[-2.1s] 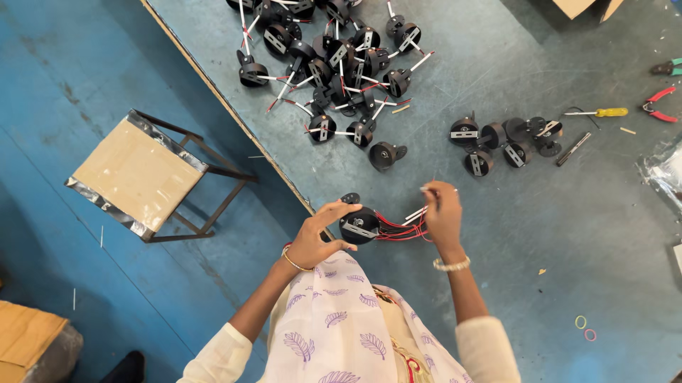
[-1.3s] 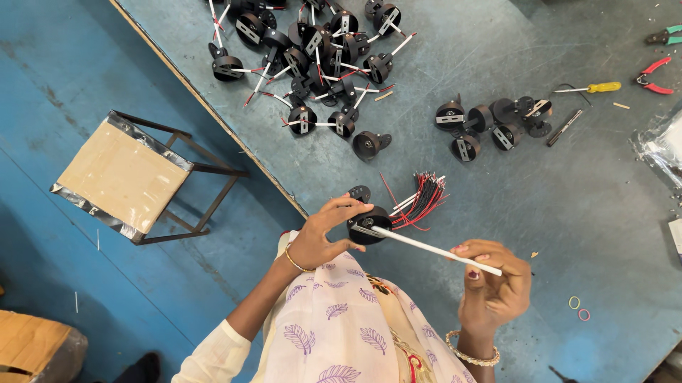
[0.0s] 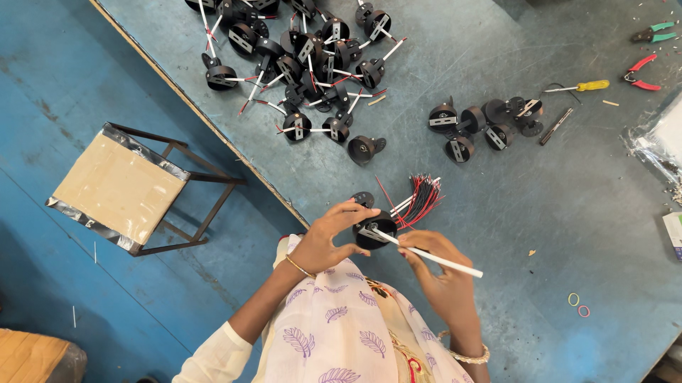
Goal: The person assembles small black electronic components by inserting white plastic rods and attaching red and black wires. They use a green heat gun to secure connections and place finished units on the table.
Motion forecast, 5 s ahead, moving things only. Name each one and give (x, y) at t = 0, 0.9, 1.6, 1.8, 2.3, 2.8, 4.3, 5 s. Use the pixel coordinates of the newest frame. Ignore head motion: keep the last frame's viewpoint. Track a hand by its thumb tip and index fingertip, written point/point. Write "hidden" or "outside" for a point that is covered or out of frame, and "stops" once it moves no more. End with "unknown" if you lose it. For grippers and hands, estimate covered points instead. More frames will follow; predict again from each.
black round lamp mount with metal bracket: (374, 229) (380, 246) (378, 253) (380, 255) (385, 251) (389, 249) (393, 251) (412, 241)
white plastic tube: (428, 255) (433, 251) (428, 279) (430, 266) (429, 272) (431, 263) (432, 262) (442, 211)
left hand: (365, 257)/(376, 213) (376, 272)/(386, 222) (378, 276)/(386, 236) (377, 277)/(388, 236) (378, 274)/(390, 230) (382, 275)/(393, 228) (386, 275)/(398, 230) (406, 217)/(414, 232)
right hand: (404, 252)/(407, 243) (380, 256)/(384, 246) (384, 264)/(388, 262) (392, 263)/(391, 251) (400, 267)/(401, 259) (412, 259)/(412, 255) (406, 256)/(407, 253) (428, 228)/(421, 229)

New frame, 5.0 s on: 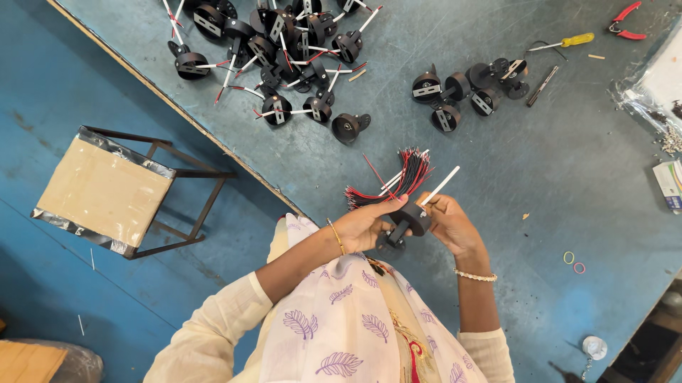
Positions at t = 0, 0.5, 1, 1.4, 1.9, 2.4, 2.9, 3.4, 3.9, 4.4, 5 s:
black round lamp mount with metal bracket: (408, 221) (405, 250) (403, 251) (404, 251) (409, 223) (408, 220) (407, 217) (410, 222) (412, 226) (426, 253) (446, 272)
white plastic tube: (437, 188) (463, 245) (456, 246) (461, 251) (425, 181) (431, 178) (426, 179) (425, 182) (415, 187) (459, 215) (481, 244)
left hand: (399, 198)/(409, 212) (396, 277)/(418, 228) (397, 284)/(418, 229) (398, 273)/(416, 233) (391, 199)/(416, 220) (390, 196)/(412, 216) (386, 194)/(409, 212) (390, 200)/(413, 217) (394, 204)/(417, 225) (415, 228)/(426, 247) (444, 274)/(448, 255)
right hand: (423, 207)/(417, 208) (426, 257)/(420, 250) (416, 258)/(417, 250) (425, 254)/(417, 248) (425, 209)/(408, 202) (420, 204)/(412, 206) (418, 196)/(407, 186) (416, 196)/(417, 207) (422, 203)/(408, 206) (443, 240)/(431, 231) (458, 261)/(452, 253)

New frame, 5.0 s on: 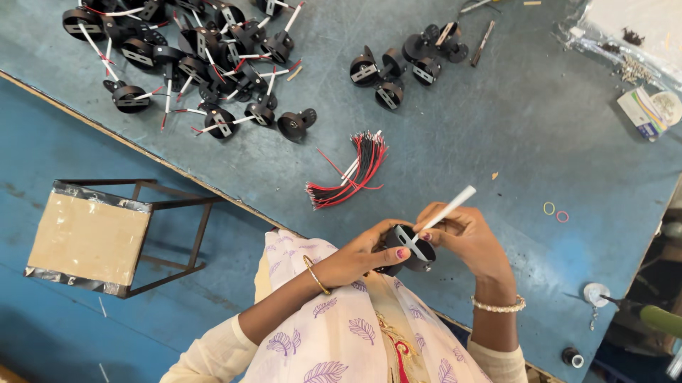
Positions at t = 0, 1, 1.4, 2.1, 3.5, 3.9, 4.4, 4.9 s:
black round lamp mount with metal bracket: (410, 248) (410, 176) (413, 187) (398, 206) stops
white plastic tube: (443, 213) (407, 154) (420, 181) (410, 191) stops
red and black wire pair: hidden hidden hidden hidden (428, 156) (427, 179) (391, 180) (384, 186)
left hand: (403, 252)/(413, 230) (370, 170)/(393, 172) (413, 183)/(407, 182) (354, 184)/(349, 177) (353, 177)/(350, 169) (397, 204)/(403, 206) (389, 180)/(396, 183) (383, 187)/(389, 189)
right hand: (423, 235)/(418, 227) (399, 238)/(399, 241) (432, 223)/(431, 218) (370, 200)/(372, 192) (426, 151)/(424, 155) (426, 172)/(426, 174) (392, 195)/(380, 205) (382, 201)/(373, 210)

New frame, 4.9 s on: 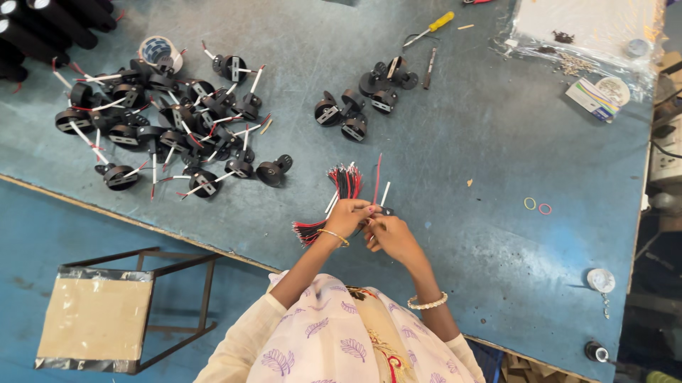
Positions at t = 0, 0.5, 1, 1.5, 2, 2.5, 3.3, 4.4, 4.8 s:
red and black wire pair: (373, 207) (380, 216) (372, 225) (381, 239) (379, 218) (383, 237) (411, 257) (404, 256) (391, 286)
left hand: (372, 208)/(379, 209) (368, 225)/(372, 236) (368, 214)/(373, 209) (378, 210)/(381, 208) (379, 214)/(380, 210) (385, 225)/(388, 217) (407, 285)/(407, 264) (405, 277)/(404, 264) (391, 263)/(394, 255)
right hand: (374, 222)/(368, 232) (391, 201)/(382, 198) (399, 203)/(391, 200) (399, 200)/(387, 197) (386, 207)/(378, 203) (384, 229)/(383, 225) (397, 280)/(391, 267) (392, 280)/(392, 269) (394, 266)/(391, 259)

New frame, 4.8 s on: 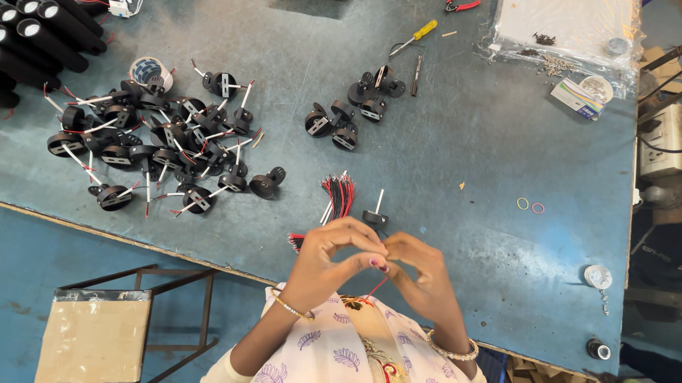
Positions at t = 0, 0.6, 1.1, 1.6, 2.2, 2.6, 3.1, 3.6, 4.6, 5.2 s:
white plastic tube: (378, 205) (378, 205) (378, 205) (378, 205) (378, 205) (374, 200) (380, 184) (383, 182) (385, 186) (384, 192)
red and black wire pair: (379, 284) (389, 264) (391, 264) (409, 224) (424, 216) (423, 200) (402, 185) (403, 184) (403, 188) (396, 183)
left hand: (377, 260)/(381, 253) (369, 238)/(371, 228) (370, 237)/(374, 224) (375, 206)/(377, 197) (388, 198)/(387, 192) (384, 201)/(380, 196) (384, 202)/(385, 197) stops
right hand: (382, 264)/(379, 258) (384, 247)/(374, 243) (384, 246)/(374, 243) (412, 230)/(411, 224) (418, 210)/(417, 206) (412, 195)/(412, 192) (404, 184)/(403, 181) (405, 185)/(404, 181) (405, 188)/(402, 184) (399, 183)/(396, 183)

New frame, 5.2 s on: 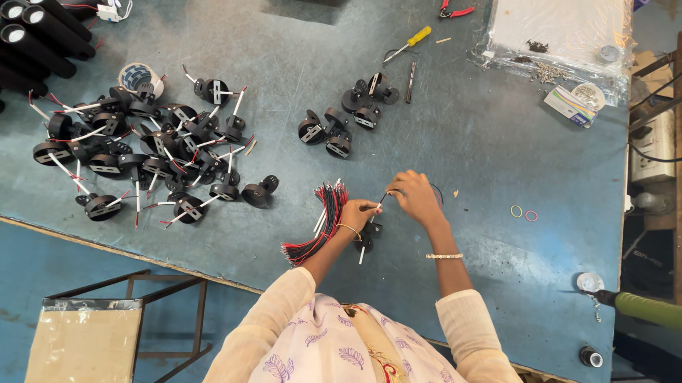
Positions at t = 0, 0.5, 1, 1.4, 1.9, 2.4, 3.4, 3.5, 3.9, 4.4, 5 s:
black round lamp mount with metal bracket: (370, 234) (370, 234) (370, 234) (370, 234) (370, 234) (370, 234) (370, 234) (370, 234) (369, 241) (374, 236) (425, 268)
white plastic tube: (373, 218) (374, 217) (372, 219) (371, 219) (372, 221) (370, 222) (370, 222) (371, 222) (373, 225) (374, 232) (434, 279)
red and black wire pair: (389, 193) (388, 200) (387, 202) (384, 204) (384, 206) (381, 205) (382, 204) (382, 204) (379, 212) (382, 223) (435, 291)
left hand: (379, 210)/(380, 205) (381, 211)/(380, 206) (378, 212)/(380, 208) (378, 212)/(380, 208) (379, 214)/(381, 208) (379, 212)/(379, 207) (377, 213)/(378, 209) (377, 214)/(378, 209) (375, 226)/(356, 212) (380, 239)/(370, 236) (417, 279)/(417, 255)
right hand: (392, 193)/(390, 193) (391, 201)/(387, 198) (391, 201)/(387, 196) (388, 203)/(386, 202) (386, 206)/(387, 206) (384, 204)/(384, 200) (385, 200)/(386, 198) (385, 200)/(387, 199) (409, 206)/(407, 204) (574, 316)/(577, 312) (428, 271)/(425, 257)

